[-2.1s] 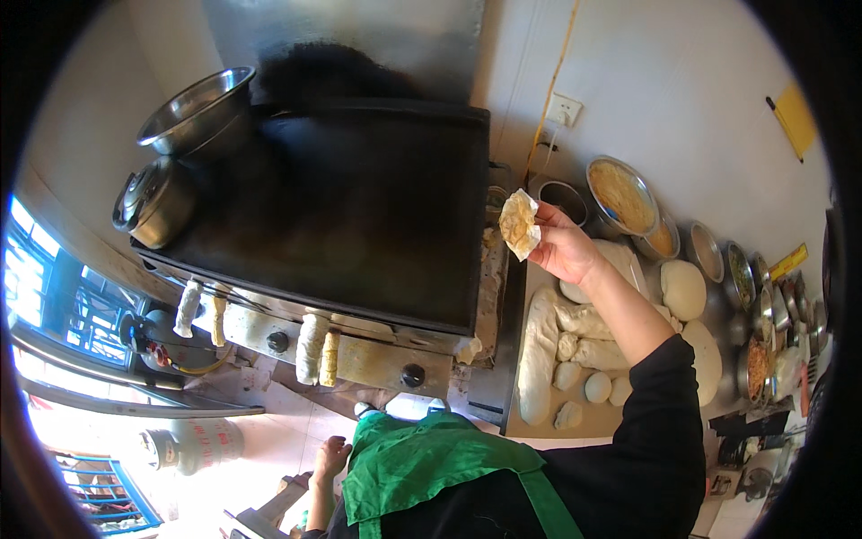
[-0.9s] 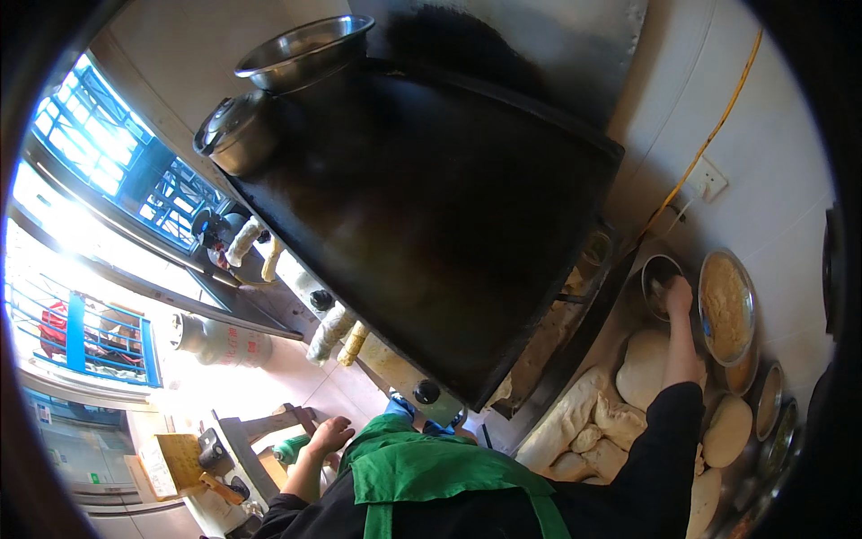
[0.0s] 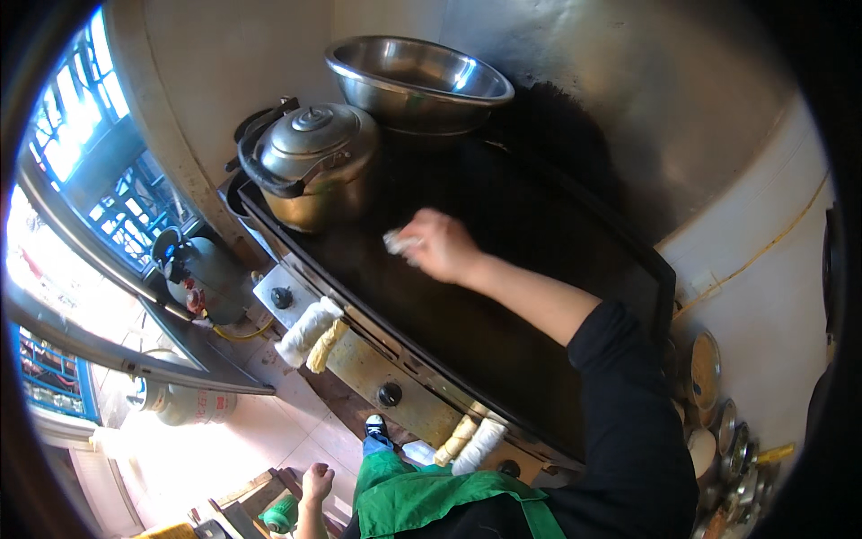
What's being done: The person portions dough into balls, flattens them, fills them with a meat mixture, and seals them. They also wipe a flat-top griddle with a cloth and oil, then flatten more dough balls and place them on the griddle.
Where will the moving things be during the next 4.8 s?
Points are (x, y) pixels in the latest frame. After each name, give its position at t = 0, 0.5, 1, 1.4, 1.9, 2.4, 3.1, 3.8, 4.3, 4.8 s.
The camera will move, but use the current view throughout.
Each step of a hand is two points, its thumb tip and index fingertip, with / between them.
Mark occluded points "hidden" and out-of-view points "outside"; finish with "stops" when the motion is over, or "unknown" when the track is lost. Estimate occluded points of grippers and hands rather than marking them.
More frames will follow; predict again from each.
small oil-stained white cloth: (399, 243) (488, 155) (467, 220) (469, 213) (411, 252) (395, 304) (598, 322) (584, 270) (575, 347) (577, 341)
left hand: (335, 470)/(328, 466) (342, 462)/(337, 459) (344, 453)/(340, 449) (341, 459)/(336, 454) (344, 449)/(340, 444) (350, 452)/(345, 445) (374, 466)/(367, 458) (347, 475)/(340, 470) (367, 455)/(362, 447) (363, 465)/(357, 455)
right hand: (410, 250)/(406, 243) (481, 159)/(487, 161) (479, 223)/(475, 215) (478, 215)/(476, 206) (421, 251)/(417, 244) (412, 302)/(402, 307) (604, 330)/(597, 322) (591, 272)/(586, 265) (583, 355)/(580, 342) (590, 340)/(587, 339)

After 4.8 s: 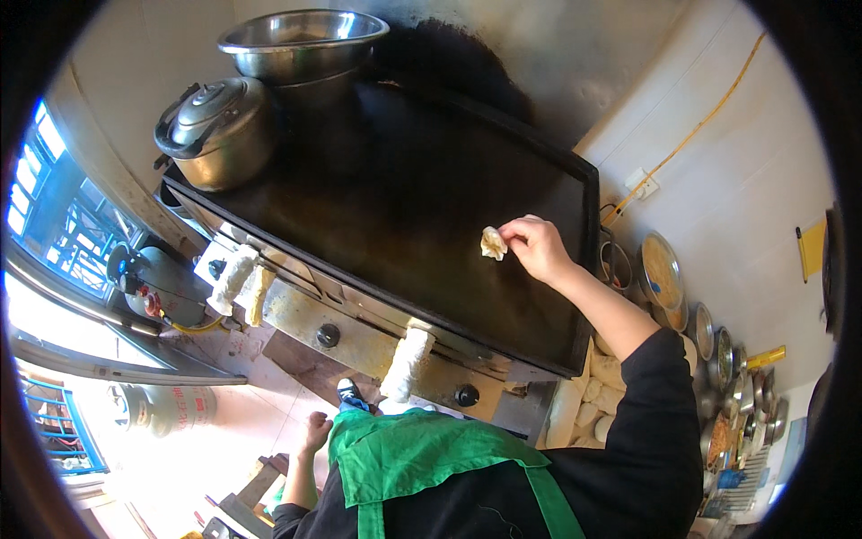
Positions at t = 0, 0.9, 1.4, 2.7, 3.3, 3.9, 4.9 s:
small oil-stained white cloth: (493, 243) (464, 125) (497, 142) (471, 242) (442, 272) (385, 254) (355, 244)
left hand: (331, 422)/(325, 415) (321, 430)/(315, 426) (314, 420)/(308, 415) (318, 395)/(316, 391) (306, 401)/(304, 396) (304, 394)/(304, 390) (303, 408)/(301, 404)
right hand: (507, 239)/(503, 238) (471, 126)/(470, 123) (497, 141)/(495, 142) (485, 236)/(467, 234) (459, 266)/(439, 264) (392, 258)/(385, 245) (355, 246)/(352, 233)

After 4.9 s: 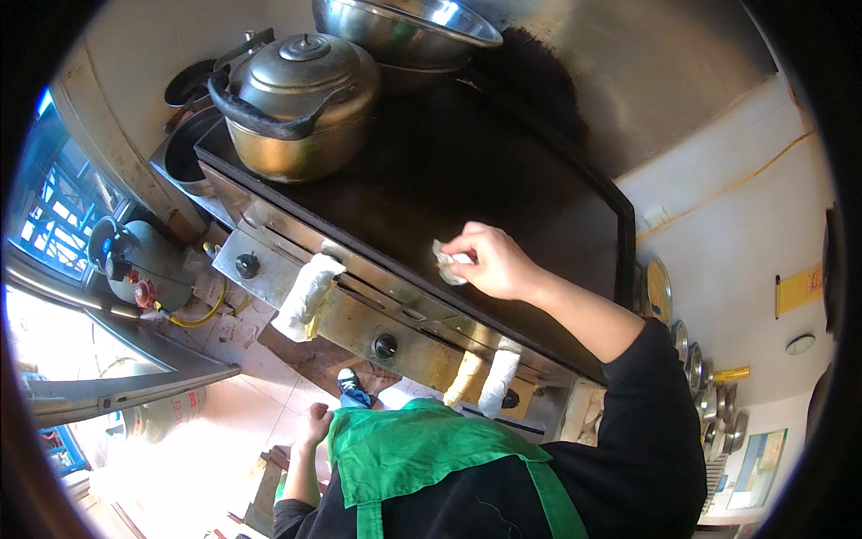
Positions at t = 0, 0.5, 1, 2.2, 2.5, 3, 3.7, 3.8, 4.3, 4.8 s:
small oil-stained white cloth: (450, 263) (369, 215) (561, 328) (512, 304) (461, 257) (543, 289) (575, 330) (589, 344) (638, 362) (551, 352)
left hand: (330, 413)/(324, 407) (324, 412)/(318, 406) (356, 423)/(348, 415) (341, 419)/(334, 411) (330, 422)/(324, 414) (336, 426)/(330, 418) (343, 429)/(338, 421) (343, 425)/(339, 418) (365, 432)/(360, 424) (389, 469)/(383, 460)
right hand: (452, 266)/(446, 250) (384, 217)/(369, 216) (563, 321)/(551, 327) (519, 291)/(500, 293) (472, 256)/(458, 256) (552, 277)/(535, 281) (579, 325)/(565, 330) (593, 339)/(579, 342) (635, 366)/(631, 354) (544, 351)/(546, 348)

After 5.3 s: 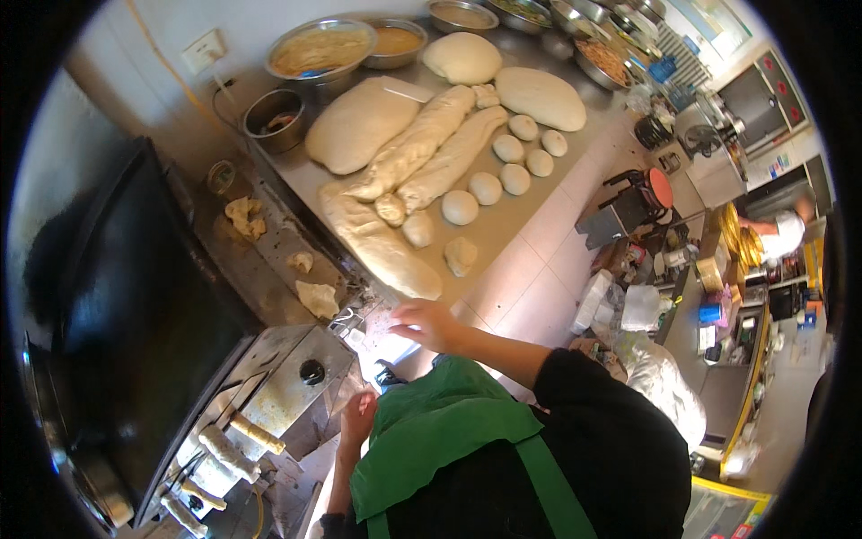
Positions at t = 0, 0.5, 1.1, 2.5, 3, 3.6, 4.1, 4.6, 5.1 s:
small rough lump of dough: (461, 255) (452, 254) (447, 250) (457, 262) (455, 257) (445, 254) (432, 264) stops
left hand: (374, 401)/(371, 396) (466, 261)/(442, 243) (462, 254)/(436, 246) (470, 264)/(445, 260) (465, 262)/(446, 255) (453, 262)/(433, 255) (431, 270)/(412, 269) (430, 270)/(410, 269) (434, 267)/(415, 262)
right hand: (395, 329)/(399, 324) (511, 285)/(509, 277) (499, 229)/(492, 224) (280, 140)/(278, 144) (403, 137)/(405, 146) (489, 200)/(483, 193) (498, 166)/(496, 148) (521, 183)/(517, 172) (492, 164)/(489, 147)

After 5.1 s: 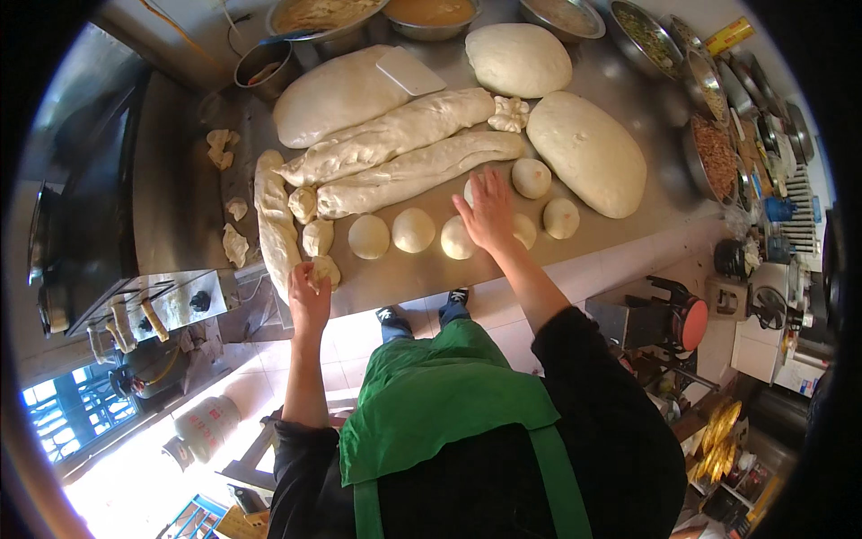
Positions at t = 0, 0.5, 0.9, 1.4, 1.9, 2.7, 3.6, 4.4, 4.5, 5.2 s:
left hand: (323, 280)/(309, 265) (316, 280)/(309, 267) (327, 283)/(313, 271) (316, 282)/(299, 263) (359, 315)/(347, 293) (366, 287)/(361, 276) (363, 291)/(357, 278) (366, 289)/(361, 279) stops
right hand: (460, 204)/(472, 182) (499, 238)/(508, 216) (439, 259)/(446, 233) (448, 227)/(455, 211) (391, 263)/(391, 238) (374, 266)/(365, 236) (494, 257)/(497, 234) (474, 265)/(485, 236) (469, 265)/(482, 234) (368, 278)/(364, 264)

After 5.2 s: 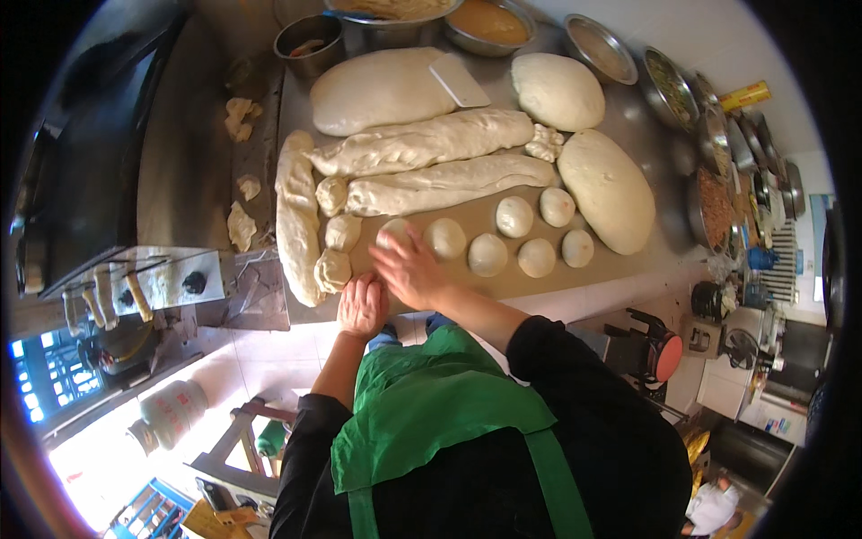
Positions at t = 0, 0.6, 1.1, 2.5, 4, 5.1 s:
left hand: (382, 292)/(378, 285) (379, 292)/(376, 286) (381, 292)/(378, 286) (378, 291)/(376, 285) (388, 296)/(386, 286) (472, 280)/(472, 258)
right hand: (386, 282)/(382, 267) (519, 286)/(533, 257) (419, 266)/(433, 226) (413, 262)/(420, 229) (400, 284)/(399, 255) (524, 263)/(538, 237)

